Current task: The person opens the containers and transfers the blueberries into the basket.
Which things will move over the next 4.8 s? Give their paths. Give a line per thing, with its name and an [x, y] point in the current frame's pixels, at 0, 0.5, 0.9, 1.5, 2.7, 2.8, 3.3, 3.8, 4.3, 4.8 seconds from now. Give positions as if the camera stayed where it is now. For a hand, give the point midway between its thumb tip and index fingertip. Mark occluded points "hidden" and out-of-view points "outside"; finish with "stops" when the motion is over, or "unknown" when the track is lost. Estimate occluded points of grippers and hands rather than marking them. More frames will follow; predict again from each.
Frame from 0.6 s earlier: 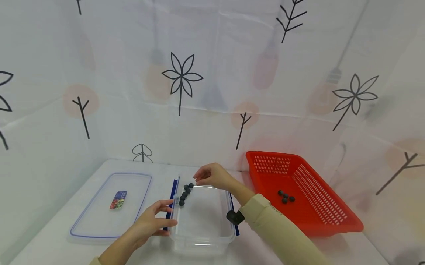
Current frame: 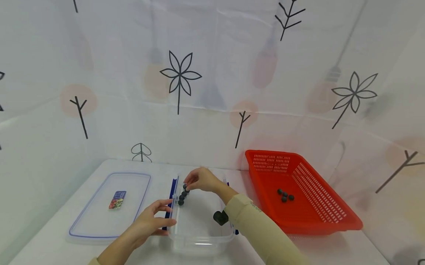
blueberry: [181, 202] [181, 202] [181, 202] [180, 205] [183, 190] [183, 188] [195, 180] [217, 172] [243, 170] [268, 173]
right hand: [191, 187] [189, 194] [189, 200] [188, 206] [189, 192] [190, 191] [202, 182] [223, 174] [250, 173] [275, 175]

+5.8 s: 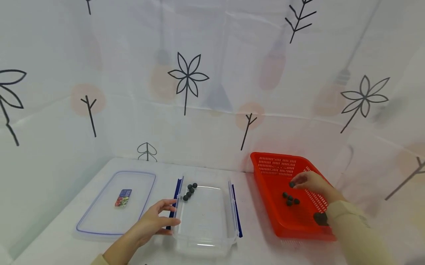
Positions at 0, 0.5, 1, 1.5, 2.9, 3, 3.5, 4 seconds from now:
blueberry: [292, 184] [275, 197] hidden hidden hidden hidden hidden hidden
right hand: [300, 187] [301, 192] [297, 181] [285, 177] [241, 179] [238, 178] [227, 179] [212, 180]

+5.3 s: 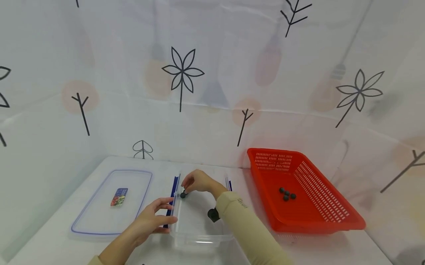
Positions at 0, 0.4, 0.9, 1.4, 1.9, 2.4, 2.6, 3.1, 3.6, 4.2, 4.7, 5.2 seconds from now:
blueberry: [183, 195] [183, 195] [181, 202] [181, 186] [186, 182] [213, 175] [228, 171] [261, 168] [282, 166] [283, 176] [284, 186] [281, 190]
right hand: [190, 190] [190, 196] [188, 203] [187, 189] [192, 185] [219, 177] [234, 174] [268, 171] [289, 168] [290, 179] [293, 187] [289, 176]

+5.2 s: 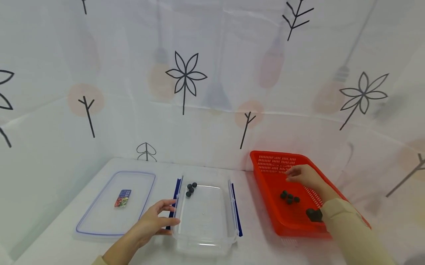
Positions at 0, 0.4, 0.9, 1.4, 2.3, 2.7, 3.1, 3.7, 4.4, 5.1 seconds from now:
right hand: [293, 179] [280, 171] [256, 169] [232, 170] [201, 178] [194, 180] [194, 185] [195, 196] [192, 201] [190, 197]

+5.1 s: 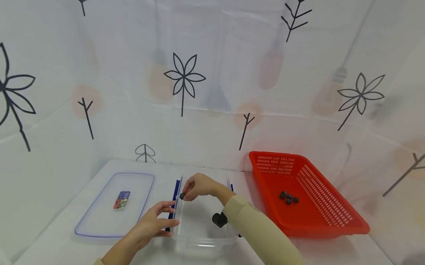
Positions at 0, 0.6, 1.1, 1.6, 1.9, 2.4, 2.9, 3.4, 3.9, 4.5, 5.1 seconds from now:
blueberry: [183, 196] [195, 188] [225, 189] [261, 185] [278, 182] [291, 177] [292, 178] [290, 204] stops
right hand: [189, 198] [201, 190] [231, 191] [268, 187] [284, 185] [298, 179] [299, 183] [303, 187] [294, 176] [278, 177] [257, 177]

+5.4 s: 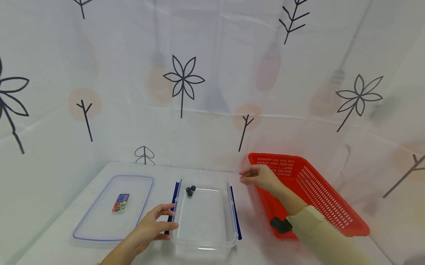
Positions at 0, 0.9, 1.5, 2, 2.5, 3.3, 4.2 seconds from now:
blueberry: [190, 194] [190, 194] [190, 194] [190, 194] [190, 194] [184, 195] [193, 174]
right hand: [246, 178] [215, 180] [200, 178] [193, 180] [196, 190] [191, 197] [199, 177]

